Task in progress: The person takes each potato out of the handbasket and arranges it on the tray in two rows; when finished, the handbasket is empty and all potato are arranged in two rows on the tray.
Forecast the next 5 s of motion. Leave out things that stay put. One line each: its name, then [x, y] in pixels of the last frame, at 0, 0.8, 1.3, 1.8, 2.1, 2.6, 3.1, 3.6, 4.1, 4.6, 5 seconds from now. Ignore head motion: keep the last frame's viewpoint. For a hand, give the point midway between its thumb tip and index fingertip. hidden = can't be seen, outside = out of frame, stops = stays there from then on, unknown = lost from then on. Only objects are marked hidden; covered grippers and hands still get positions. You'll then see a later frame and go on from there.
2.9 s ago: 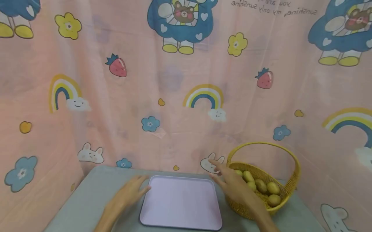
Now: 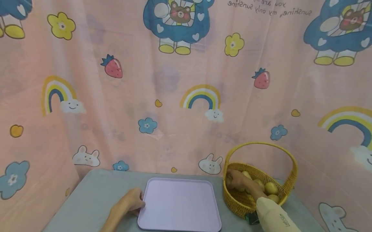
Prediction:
yellow potato: [229, 182] [234, 175] [223, 175] [191, 173] [167, 175] [152, 182] stops
right hand: [232, 179] [236, 175] [224, 175] [193, 173] [170, 175] [158, 181] [157, 183] [160, 182] [162, 179] [167, 175] [178, 174]

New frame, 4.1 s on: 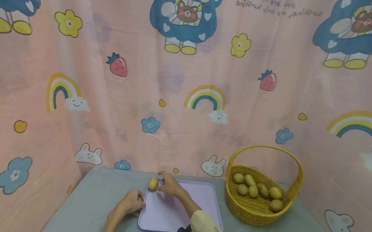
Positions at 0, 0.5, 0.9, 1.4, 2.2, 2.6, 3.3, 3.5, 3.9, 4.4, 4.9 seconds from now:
yellow potato: [242, 189] [242, 189] [242, 189] [242, 189] [242, 189] [242, 189] [241, 190] [240, 189] [235, 186] [226, 182] [189, 184]
right hand: [164, 179] [170, 175] [181, 175] [209, 171] [241, 172] [243, 181] [243, 188] [243, 187] [243, 186] [228, 183] [191, 186]

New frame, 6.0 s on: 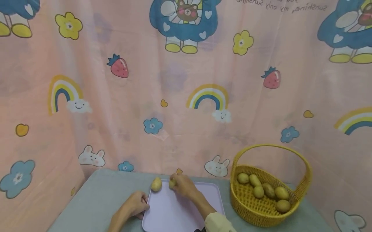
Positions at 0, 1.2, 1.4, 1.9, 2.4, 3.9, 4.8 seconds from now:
right hand: [178, 183] [188, 181] [198, 181] [227, 173] [243, 170] [249, 186] [243, 175]

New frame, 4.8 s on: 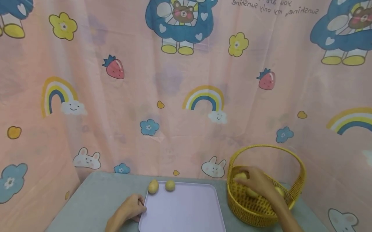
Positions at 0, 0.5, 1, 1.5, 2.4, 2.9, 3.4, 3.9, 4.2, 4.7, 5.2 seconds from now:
yellow potato: [240, 177] [216, 181] [193, 181] [186, 184] stops
yellow potato: [252, 192] [252, 192] [252, 192] [252, 192] [252, 192] [252, 192] [252, 192] [252, 192] [252, 192] [250, 192] [247, 182]
right hand: [239, 175] [215, 182] [196, 182] [190, 184] [191, 183] [197, 176] [226, 161] [249, 169] [246, 178] [248, 188] [249, 180]

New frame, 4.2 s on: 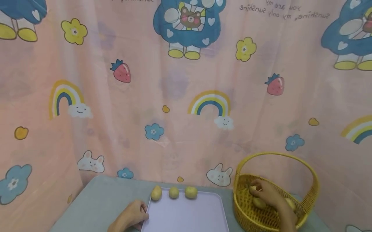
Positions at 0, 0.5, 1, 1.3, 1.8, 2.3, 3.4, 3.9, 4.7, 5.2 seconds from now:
yellow potato: [259, 202] [259, 202] [255, 191] [256, 184] [254, 179] [232, 174] [212, 194] stops
right hand: [254, 187] [256, 198] [257, 189] [255, 182] [253, 176] [232, 173] [216, 194] [215, 187] [259, 174] [282, 189]

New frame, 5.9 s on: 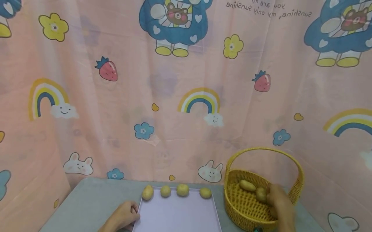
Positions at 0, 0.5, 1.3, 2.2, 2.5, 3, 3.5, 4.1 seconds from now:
yellow potato: [274, 198] [272, 199] [270, 189] [233, 173] [200, 181] [159, 212] [140, 230] [139, 231]
right hand: [273, 198] [271, 199] [270, 186] [232, 172] [201, 181] [163, 212] [147, 231] outside

